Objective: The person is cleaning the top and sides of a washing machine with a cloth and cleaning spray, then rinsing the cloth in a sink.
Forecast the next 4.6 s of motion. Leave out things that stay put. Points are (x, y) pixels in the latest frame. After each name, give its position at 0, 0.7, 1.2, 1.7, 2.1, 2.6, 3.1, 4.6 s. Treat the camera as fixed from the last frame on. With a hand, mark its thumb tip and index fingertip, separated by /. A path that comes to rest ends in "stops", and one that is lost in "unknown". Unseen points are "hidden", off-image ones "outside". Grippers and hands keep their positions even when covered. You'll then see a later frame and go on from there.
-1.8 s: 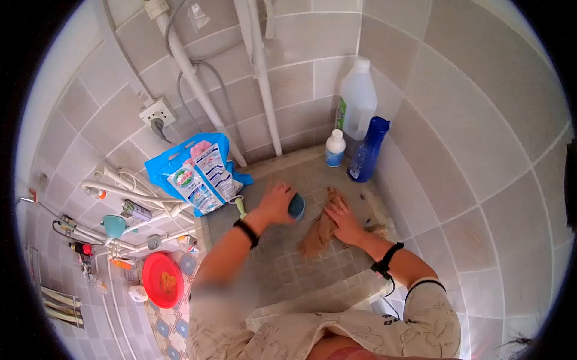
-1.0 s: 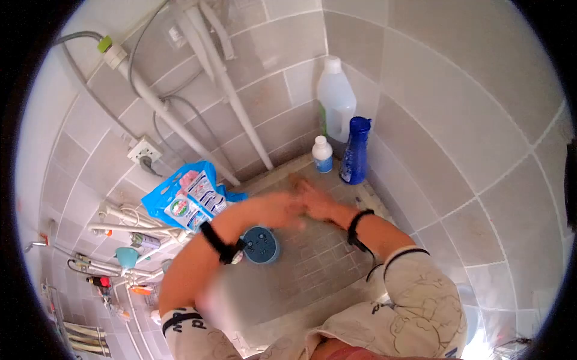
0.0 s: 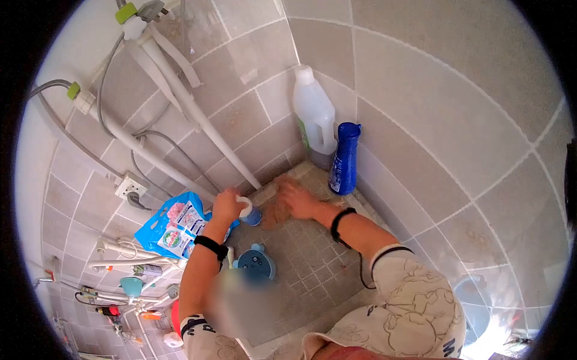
brown cleaning cloth: (279, 205) (350, 227) (310, 205) (334, 210) (352, 294) (335, 283) (251, 358) (329, 335)
tall dark blue bottle: (344, 159) (347, 158) (273, 174) (272, 188) stops
left hand: (247, 203)/(239, 194) (369, 150)/(346, 141) (283, 157)/(264, 156) (275, 185)/(245, 176) (259, 313)/(235, 291) outside outside outside
right hand: (291, 206)/(283, 194) (358, 225)/(363, 202) (316, 201)/(314, 183) (348, 213)/(347, 193) (367, 305)/(360, 291) (336, 290)/(333, 282) outside/(250, 358) (347, 330)/(336, 327)

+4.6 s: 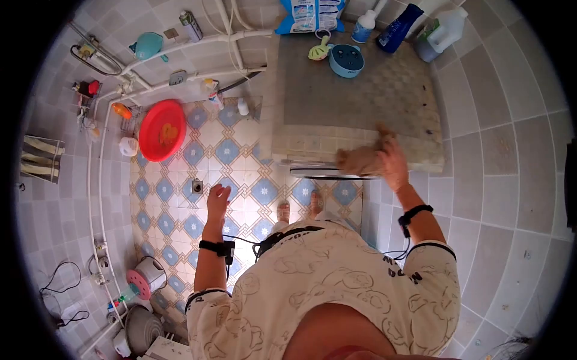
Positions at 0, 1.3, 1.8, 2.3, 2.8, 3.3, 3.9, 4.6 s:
brown cleaning cloth: (365, 157) (332, 190) (335, 165) (370, 180) (351, 187) (288, 186) (275, 142) (278, 80)
left hand: (226, 188)/(221, 185) (212, 212)/(208, 206) (215, 212)/(210, 207) (229, 206)/(224, 200) (244, 219)/(239, 214) (220, 263)/(218, 261) (194, 278)/(196, 277) (167, 231)/(171, 232)
right hand: (384, 161)/(381, 149) (340, 194)/(341, 186) (322, 175)/(326, 159) (379, 178)/(387, 172) (372, 182)/(367, 177) (300, 174)/(297, 174) (271, 150)/(274, 142) (283, 89)/(285, 85)

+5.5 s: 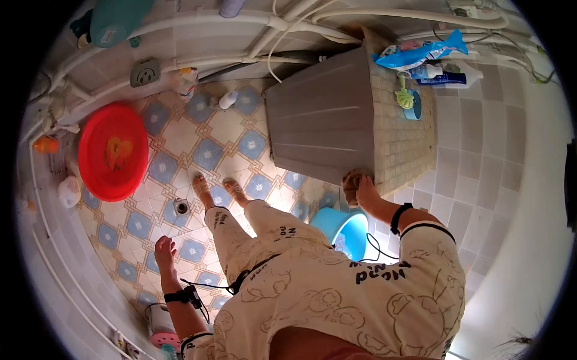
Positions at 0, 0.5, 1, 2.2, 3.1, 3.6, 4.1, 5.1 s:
brown cleaning cloth: (353, 186) (347, 50) (347, 99) (309, 87) (300, 136) (312, 184) (286, 150) (256, 141)
left hand: (168, 237)/(166, 234) (160, 240)/(159, 239) (198, 228)/(194, 226) (242, 224)/(217, 208) (245, 232)/(222, 217) (243, 232)/(220, 218) (241, 236)/(220, 220) (240, 235)/(220, 223)
right hand: (358, 185)/(359, 176) (349, 74)/(352, 65) (352, 110)/(354, 101) (317, 98)/(317, 94) (303, 145)/(302, 138) (316, 188)/(315, 181) (291, 158)/(291, 153) (262, 136)/(261, 138)

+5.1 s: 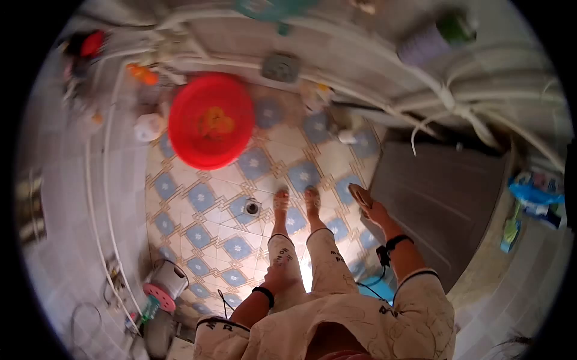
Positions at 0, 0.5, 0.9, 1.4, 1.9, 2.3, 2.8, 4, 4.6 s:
brown cleaning cloth: (362, 198) (225, 169) (179, 152) (193, 139) (219, 132) (227, 129) (227, 160) (213, 136) (227, 158)
left hand: (297, 278)/(284, 255) (220, 268)/(222, 263) (182, 265)/(188, 260) (200, 173)/(203, 172) (223, 145)/(218, 133) (225, 140)/(225, 139) (222, 156)/(222, 158) (205, 143)/(203, 147) (226, 160)/(228, 160)
right hand: (371, 197)/(368, 197) (226, 169)/(238, 152) (172, 145)/(187, 129) (202, 128)/(208, 120) (223, 133)/(215, 126) (230, 119)/(227, 105) (230, 151)/(228, 148) (223, 129)/(222, 124) (225, 162)/(227, 156)

